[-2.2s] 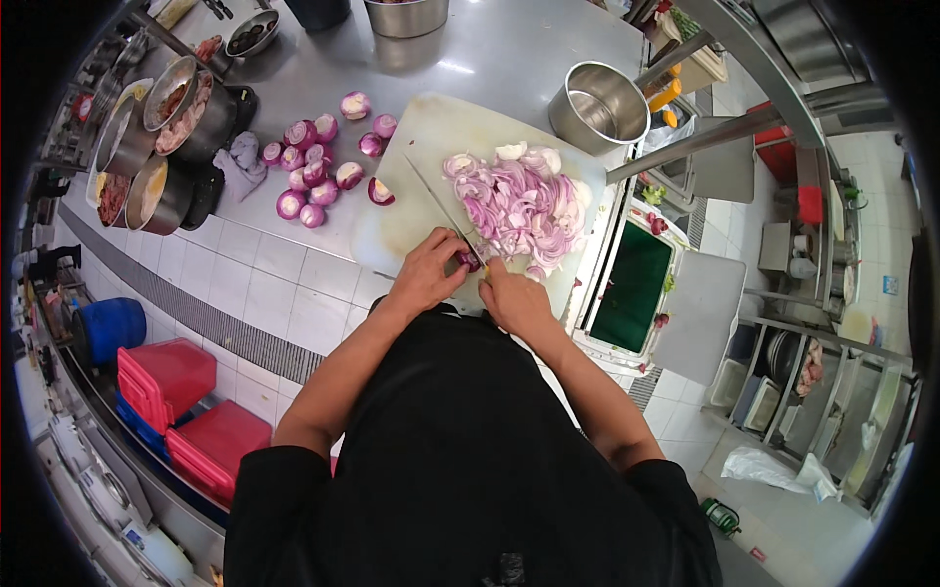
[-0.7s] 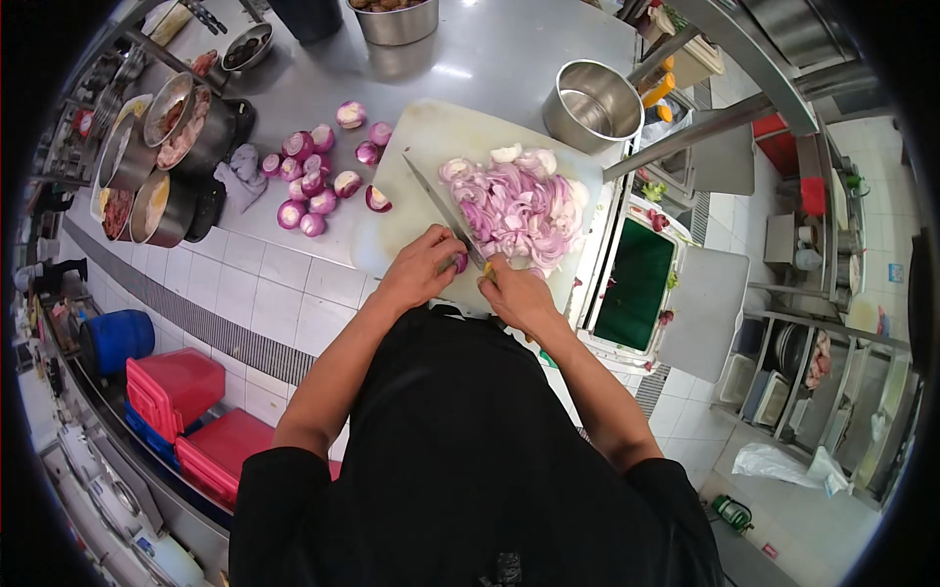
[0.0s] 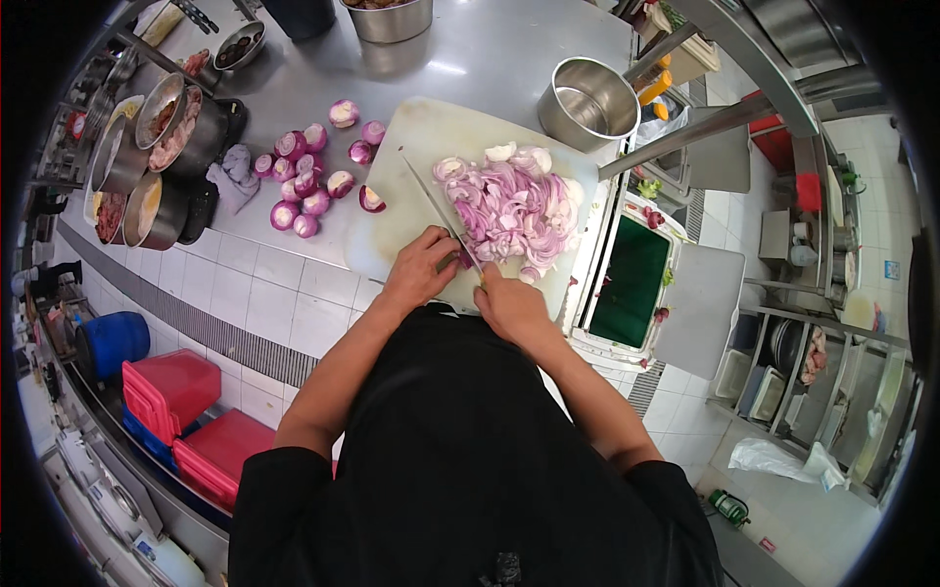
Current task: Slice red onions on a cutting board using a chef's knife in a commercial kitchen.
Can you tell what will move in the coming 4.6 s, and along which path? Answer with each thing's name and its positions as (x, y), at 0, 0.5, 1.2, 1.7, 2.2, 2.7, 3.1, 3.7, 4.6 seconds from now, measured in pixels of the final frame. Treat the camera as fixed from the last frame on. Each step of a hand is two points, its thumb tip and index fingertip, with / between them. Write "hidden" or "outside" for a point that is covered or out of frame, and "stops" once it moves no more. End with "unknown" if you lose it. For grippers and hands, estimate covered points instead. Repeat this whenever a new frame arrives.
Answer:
chef's knife with yellow handle: (444, 214) (440, 212) (458, 193) (451, 220) (448, 230) (435, 206) (441, 222) (436, 205) (440, 216)
red onion half: (372, 200) (372, 200) (372, 200) (411, 239) (457, 255) stops
left hand: (453, 266)/(458, 247) (452, 263)/(456, 248) (429, 245)/(430, 230) (408, 249)/(403, 224) (450, 269)/(453, 247) (453, 267)/(455, 248) stops
right hand: (478, 290)/(491, 278) (474, 284)/(487, 268) (479, 265)/(493, 251) (478, 288)/(491, 271) (483, 297)/(496, 284) (473, 279)/(486, 265) (474, 288)/(487, 278) (473, 270)/(486, 256) (476, 281)/(488, 269)

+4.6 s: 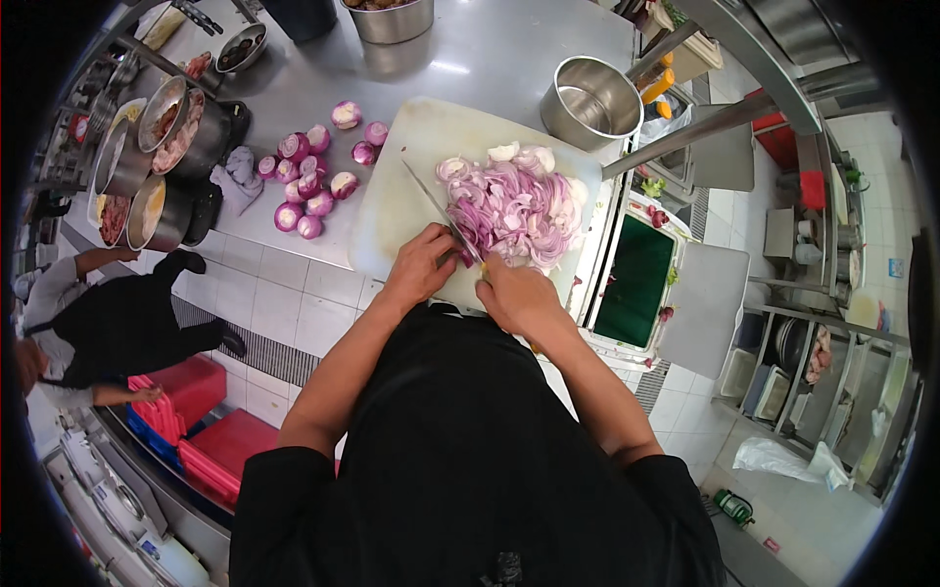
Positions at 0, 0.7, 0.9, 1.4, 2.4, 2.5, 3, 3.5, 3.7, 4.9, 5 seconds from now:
chef's knife with yellow handle: (446, 216) (440, 214) (447, 198) (470, 203) (460, 260) (464, 263) (426, 237) (462, 231) (460, 229) (447, 214) (451, 230)
peeled red onion: (294, 145) (294, 145) (294, 145) (295, 141) (427, 244) (427, 245) (428, 238) (444, 246) (439, 240) (462, 261) (460, 262)
left hand: (457, 260)/(459, 246) (451, 257)/(454, 247) (455, 256)/(457, 241) (308, 142)/(284, 129) (430, 257)/(421, 233) (431, 257)/(424, 236) (427, 250)/(414, 230) (440, 256)/(436, 231) (437, 256)/(431, 230) (457, 272)/(460, 250) (456, 272)/(457, 250)
right hand: (482, 281)/(494, 269) (472, 284)/(486, 274) (478, 266)/(493, 248) (503, 275)/(515, 261) (508, 321)/(523, 309) (511, 325)/(527, 314) (467, 290)/(480, 278) (497, 296)/(508, 281) (493, 295)/(505, 279) stops

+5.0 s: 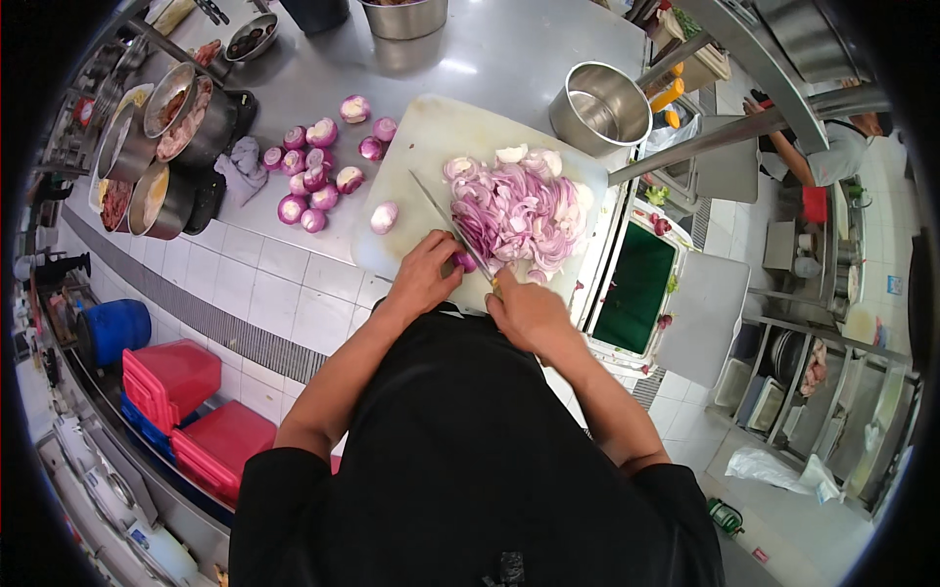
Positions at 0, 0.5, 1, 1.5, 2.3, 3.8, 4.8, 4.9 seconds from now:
chef's knife with yellow handle: (455, 229) (448, 211) (447, 213) (449, 213) (452, 210) (451, 218) stops
red onion half: (383, 219) (383, 219) (383, 219) (383, 219) (383, 219) (383, 213) (459, 257) (463, 258)
left hand: (459, 271)/(461, 250) (460, 270)/(460, 251) (462, 268)/(461, 249) (453, 267)/(452, 246) (462, 268)/(466, 251) (386, 222)/(382, 199) (455, 268)/(460, 248) (454, 267)/(460, 248)
right hand: (490, 293)/(504, 281) (483, 283)/(498, 271) (480, 285)/(494, 274) (483, 277)/(496, 264) (487, 284)/(502, 272) (483, 287)/(497, 274) stops

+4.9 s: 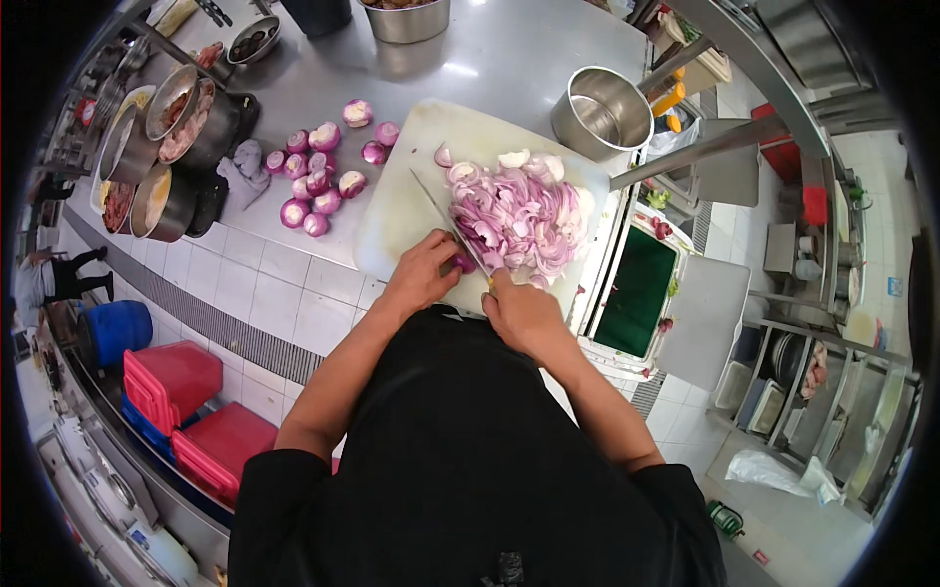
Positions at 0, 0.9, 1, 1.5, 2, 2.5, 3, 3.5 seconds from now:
chef's knife with yellow handle: (454, 226) (447, 216) (448, 217) (452, 224) (448, 212) (449, 218) (444, 219) (457, 203)
left hand: (456, 271)/(461, 252) (442, 277)/(445, 253) (447, 283)/(455, 263) (456, 268)/(460, 251) (461, 265)/(463, 252) (460, 263)/(463, 251) (453, 262)/(455, 253) (347, 219)/(333, 203)
right hand: (482, 291)/(496, 280) (481, 282)/(495, 270) (478, 283)/(493, 271) (487, 291)/(501, 280) (480, 280)/(494, 271) (479, 291)/(491, 281) (474, 289)/(489, 274) (484, 275)/(494, 245)

